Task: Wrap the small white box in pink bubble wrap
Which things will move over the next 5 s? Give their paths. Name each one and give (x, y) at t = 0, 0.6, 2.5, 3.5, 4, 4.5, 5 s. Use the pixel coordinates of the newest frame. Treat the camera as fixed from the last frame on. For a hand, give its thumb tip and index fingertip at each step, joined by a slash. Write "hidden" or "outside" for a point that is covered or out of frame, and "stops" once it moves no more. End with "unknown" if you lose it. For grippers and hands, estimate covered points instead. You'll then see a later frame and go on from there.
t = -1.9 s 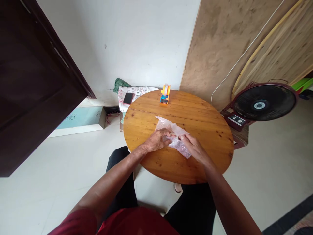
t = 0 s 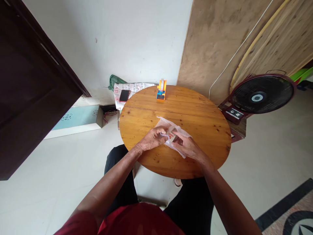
pink bubble wrap sheet: (173, 136) (174, 135) (173, 133) (169, 135) (171, 134) (171, 131) (178, 131)
right hand: (174, 142)/(171, 133) (178, 139)/(176, 139) (174, 142)/(171, 143) (172, 143)/(173, 145) (172, 143)/(172, 144) (172, 142)/(169, 144) (172, 141)/(173, 139)

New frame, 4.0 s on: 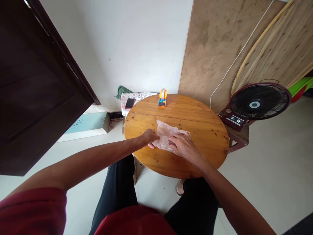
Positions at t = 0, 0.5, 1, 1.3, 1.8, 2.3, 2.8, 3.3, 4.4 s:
pink bubble wrap sheet: (169, 136) (169, 133) (176, 133) (176, 133) (177, 137) (177, 138) (175, 135) (169, 133) (168, 131)
left hand: (162, 141)/(157, 139) (164, 139)/(163, 137) (170, 141)/(168, 141) (168, 144)/(171, 146) (170, 146)/(167, 150) (170, 147)/(170, 149) (171, 149)/(173, 148) (172, 149)/(174, 147) (170, 143)/(170, 137)
right hand: (170, 143)/(170, 145) (170, 143)/(168, 145) (170, 142)/(171, 140) (172, 142)/(171, 139) (181, 146)/(177, 138) (181, 145)/(189, 138) (179, 143)/(180, 143) (176, 138)/(174, 139) (173, 148)/(174, 133)

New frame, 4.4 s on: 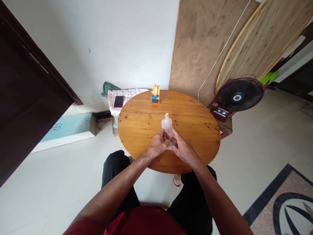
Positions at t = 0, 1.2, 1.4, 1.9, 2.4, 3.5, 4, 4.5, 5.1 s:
pink bubble wrap sheet: (167, 129) (169, 130) (169, 127) (169, 131) (169, 130) (168, 130) (168, 129) (168, 131) (170, 136)
left hand: (170, 140)/(169, 135) (167, 139)/(168, 130) (169, 139)/(174, 133) (168, 140)/(173, 133) (168, 141)/(173, 137) (168, 141)/(173, 140) (168, 141)/(173, 138) (169, 143)/(173, 140) (167, 142)/(163, 135)
right hand: (173, 145)/(173, 130) (174, 145)/(169, 139) (174, 145)/(170, 138) (180, 133)/(174, 131) (174, 128)/(169, 129) (168, 112)/(166, 117) (166, 126)/(166, 125) (166, 124)/(166, 124) (171, 133)/(171, 133)

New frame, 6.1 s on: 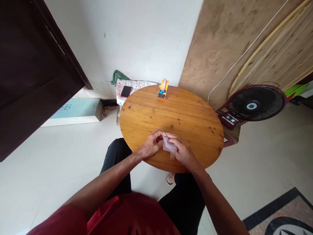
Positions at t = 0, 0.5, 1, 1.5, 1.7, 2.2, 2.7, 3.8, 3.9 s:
pink bubble wrap sheet: (169, 145) (168, 142) (170, 133) (170, 129) stops
small white box: (169, 145) (168, 143) (170, 133) (170, 131) stops
left hand: (164, 141)/(167, 137) (162, 146)/(166, 140) (171, 129)/(167, 131) (172, 126)/(171, 122) (172, 126)/(170, 122) (173, 127)/(172, 122) (172, 124)/(172, 123) (162, 117)/(159, 116) (161, 118)/(159, 116)
right hand: (174, 147)/(166, 144) (175, 149)/(166, 143) (169, 138)/(169, 128) (172, 126)/(170, 123) (174, 124)/(172, 122) (176, 121)/(173, 122) (174, 129)/(169, 126) (158, 198)/(155, 197) (157, 196)/(155, 199)

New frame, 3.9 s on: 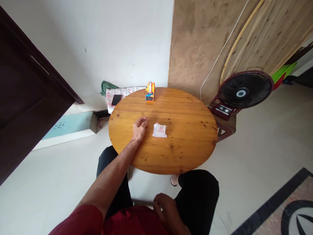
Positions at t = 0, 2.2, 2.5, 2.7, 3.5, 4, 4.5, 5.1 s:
left hand: (148, 120)/(147, 119) (150, 123)/(152, 121) (150, 124)/(151, 121) (150, 124)/(151, 121) (160, 128)/(154, 117) (159, 127)/(156, 118) unknown

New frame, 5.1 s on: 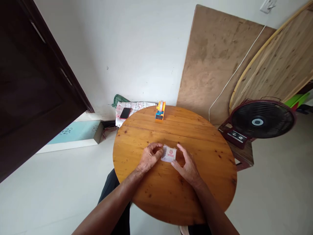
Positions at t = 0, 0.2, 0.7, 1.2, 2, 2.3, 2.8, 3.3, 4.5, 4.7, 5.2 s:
pink bubble wrap sheet: (169, 154) (169, 155) (169, 157) (169, 158) (170, 158) (171, 156) (175, 148) (174, 149) (181, 152) (179, 153) (175, 153)
small white box: (169, 154) (170, 155) (170, 157) (170, 157) (170, 158) (171, 160) (173, 156) (173, 158) stops
left hand: (163, 150)/(162, 147) (164, 152)/(164, 148) (166, 154)/(166, 149) (166, 155)/(166, 151) (168, 155)/(167, 151) (170, 159)/(165, 152) (171, 161)/(164, 159) (169, 159)/(168, 154) (171, 166)/(176, 154) (167, 156)/(170, 152) (164, 153)/(164, 148)
right hand: (174, 161)/(177, 145) (172, 163)/(174, 145) (174, 164)/(174, 148) (174, 159)/(173, 150) (174, 150)/(172, 152) (177, 140)/(175, 140) (182, 128)/(180, 130) (188, 127)/(186, 130) (195, 156)/(194, 158) stops

